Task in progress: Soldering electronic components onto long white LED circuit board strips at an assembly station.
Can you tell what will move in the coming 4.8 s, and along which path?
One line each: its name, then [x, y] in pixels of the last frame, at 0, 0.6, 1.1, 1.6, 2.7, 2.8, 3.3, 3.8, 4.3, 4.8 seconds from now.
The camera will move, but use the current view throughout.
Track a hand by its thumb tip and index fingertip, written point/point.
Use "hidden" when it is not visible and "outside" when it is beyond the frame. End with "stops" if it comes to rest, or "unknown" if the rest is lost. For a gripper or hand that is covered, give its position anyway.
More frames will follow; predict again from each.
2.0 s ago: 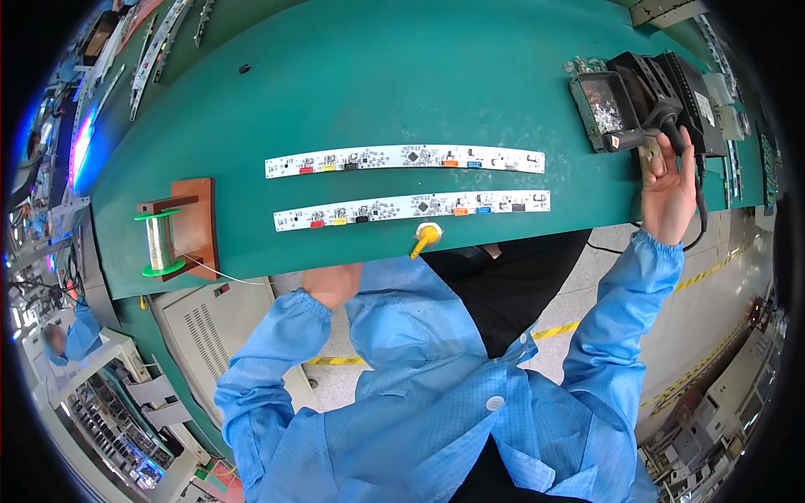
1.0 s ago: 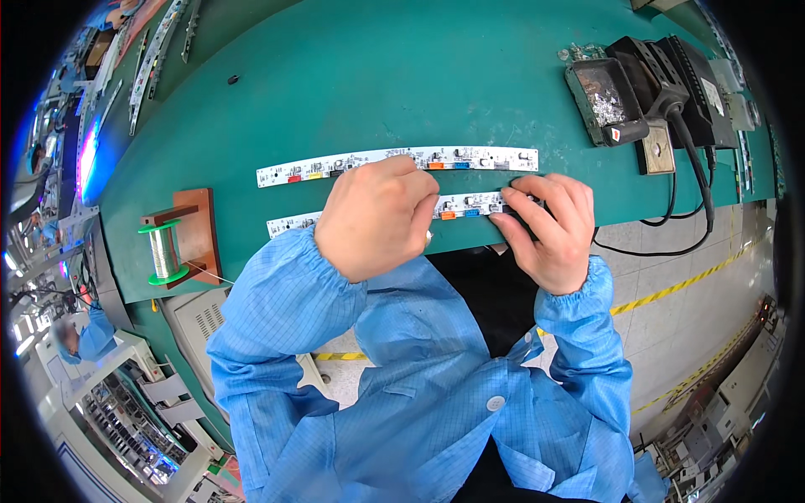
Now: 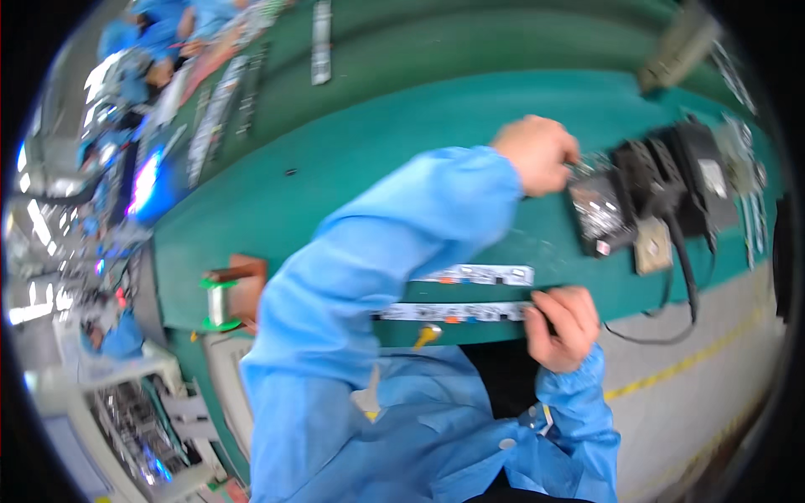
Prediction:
white LED circuit board strip: [421, 312] [416, 306] [427, 313] [434, 320] [442, 321] [442, 321] [446, 322] [448, 321] [448, 321] [455, 312]
small metal spring component: hidden [429, 202] [393, 311] [427, 325] [437, 318] [437, 318] [442, 322] [447, 319] [447, 319] hidden
left hand: [560, 173]/[564, 162] [413, 205]/[420, 194] [378, 312]/[387, 307] [413, 326]/[421, 322] [427, 317]/[442, 311] [427, 317]/[441, 310] [431, 328]/[441, 320] [437, 326]/[443, 320] [438, 327]/[446, 312] [432, 317]/[445, 306]
right hand: [530, 308]/[537, 295] [520, 310]/[530, 294] [518, 316]/[519, 306] [519, 321]/[517, 316] unknown

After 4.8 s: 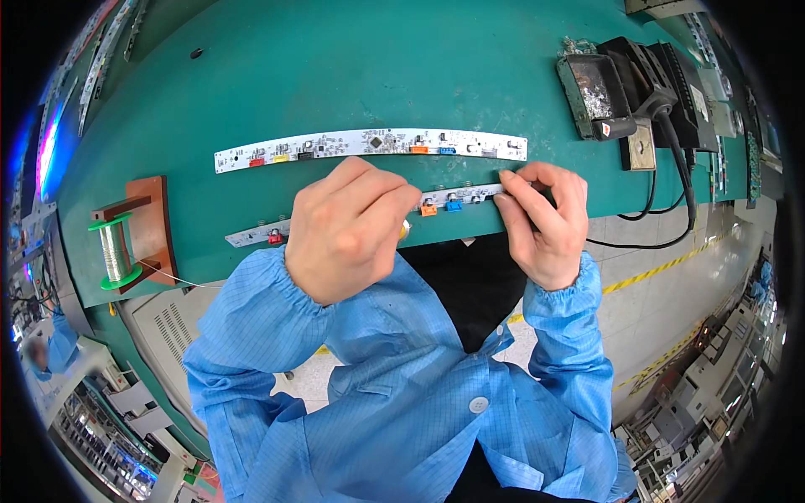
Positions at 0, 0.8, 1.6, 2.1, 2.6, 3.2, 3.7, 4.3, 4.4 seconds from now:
white LED circuit board strip: [425, 201] [376, 199] stops
black-handled soldering iron: [662, 114] [662, 126] [479, 238] [508, 246] [435, 254] [432, 253] [514, 263] [582, 202] [569, 192]
solder wire: [182, 282] [188, 274] [247, 299] [236, 280] [234, 287] [236, 287] [241, 289] [286, 247] [287, 246]
left hand: [390, 214]/[411, 194] [314, 242]/[315, 220] [442, 312]/[437, 304] [382, 239]/[382, 234] [381, 236]/[374, 238] [385, 233]/[378, 235] [382, 238]/[376, 237] [438, 225]/[438, 220] [437, 224]/[436, 221]
right hand: [504, 198]/[508, 177] [688, 165]/[678, 139] [452, 297]/[494, 279] [512, 303]/[539, 270] [459, 306]/[454, 287] [460, 299]/[452, 287] [533, 301]/[535, 287] [612, 227]/[605, 201] [599, 215]/[593, 194]

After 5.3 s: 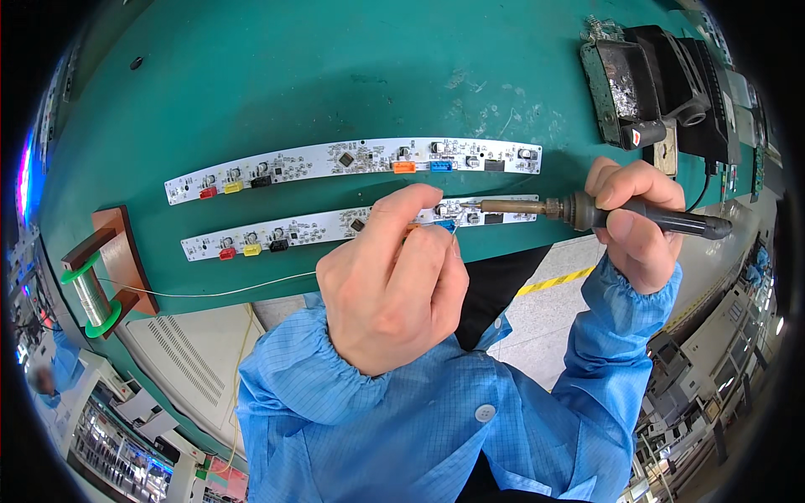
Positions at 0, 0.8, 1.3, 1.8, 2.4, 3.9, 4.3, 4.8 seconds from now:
white LED circuit board strip: [355, 223] [355, 223] [355, 223] [357, 246] [362, 239] hidden hidden hidden
white LED circuit board strip: [351, 157] [351, 157] [351, 157] [351, 157] [351, 157] [342, 171] [349, 196] [349, 196]
black-handled soldering iron: [581, 211] [668, 208] [622, 172] [614, 200] [597, 224] [571, 141] [592, 159] [616, 183]
solder wire: [258, 285] [246, 307] [259, 306] [259, 306] [259, 306] [259, 306] [178, 315] [216, 319]
small metal spring component: hidden hidden hidden [452, 225] [401, 236] hidden hidden hidden
left hand: [438, 245]/[435, 245] [426, 302]/[429, 294] [202, 257]/[183, 227] [222, 290]/[203, 271] [183, 273]/[173, 247] [184, 207]/[178, 193] [332, 342]/[337, 332] [378, 330]/[381, 325]
right hand: [614, 230]/[603, 203] [653, 265]/[660, 216] [585, 214]/[625, 181] [568, 211]/[606, 210] [521, 251]/[596, 246] [525, 179]/[565, 138] [537, 198]/[585, 162] [618, 257]/[623, 185]

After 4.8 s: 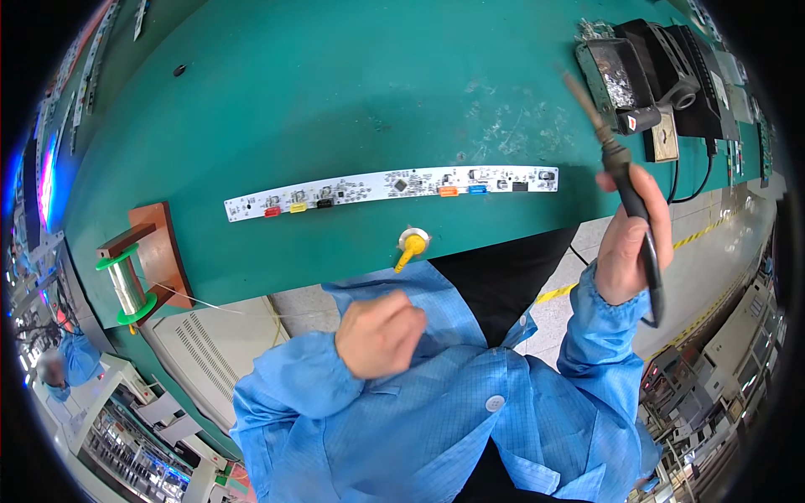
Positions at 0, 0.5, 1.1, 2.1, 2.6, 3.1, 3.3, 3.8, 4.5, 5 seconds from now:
white LED circuit board strip: [394, 185] [394, 185] [394, 185] [394, 185] [400, 204] [403, 195] [414, 199] [410, 203] [416, 199] [414, 195]
black-handled soldering iron: [618, 163] [598, 189] [592, 178] [639, 157] [617, 163] [637, 171] [496, 291] [461, 300] [466, 289] [645, 168]
solder wire: [252, 314] [283, 257] [289, 252] [322, 279] stops
left hand: [411, 323]/[414, 317] [465, 209]/[467, 207] [466, 206]/[471, 206] [245, 232]/[237, 198] [261, 248]/[243, 230] [256, 224]/[267, 227] [268, 227]/[279, 233] [267, 233]/[278, 241] [265, 232]/[277, 239] [258, 229]/[266, 229]
right hand: [626, 226]/[626, 166] [621, 209]/[611, 183] [618, 189]/[597, 166] [625, 198]/[643, 164] [581, 187]/[606, 170] [596, 199]/[628, 181] [498, 339]/[512, 318] [461, 335]/[457, 323] [472, 330]/[476, 305] [626, 200]/[648, 166]

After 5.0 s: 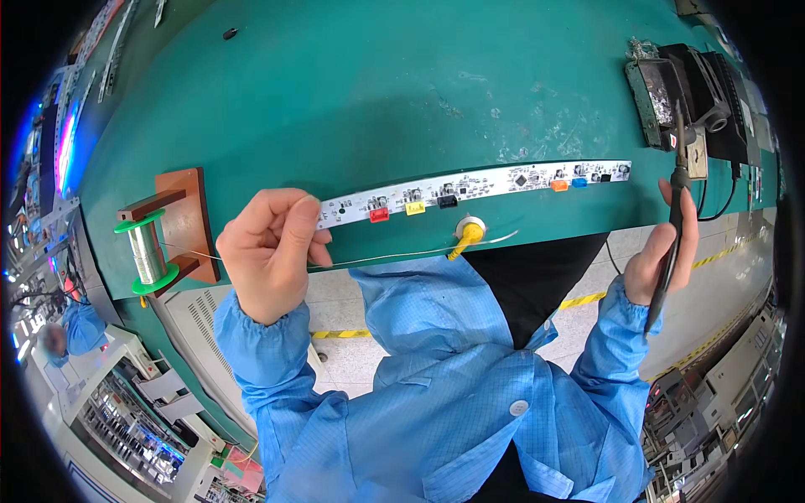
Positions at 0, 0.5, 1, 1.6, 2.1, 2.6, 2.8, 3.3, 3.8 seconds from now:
white LED circuit board strip: [478, 184] [489, 188] [479, 193] [472, 194] [505, 186] outside hidden hidden hidden
black-handled soldering iron: [679, 184] [643, 171] [644, 182] [654, 175] [662, 162] [691, 168] [699, 192] [733, 274] [740, 229]
left hand: [306, 203]/[313, 204] [323, 231]/[313, 201] [270, 228]/[260, 202] [277, 235]/[276, 214] [296, 261]/[284, 231] [202, 56]/[223, 45] outside unknown
right hand: [661, 212]/[682, 182] [621, 194]/[646, 172] [599, 218]/[649, 189] [621, 211]/[657, 180] [639, 196]/[666, 166] [679, 209]/[691, 163] [692, 234]/[701, 192] [720, 293]/[732, 277] [732, 241]/[738, 233]

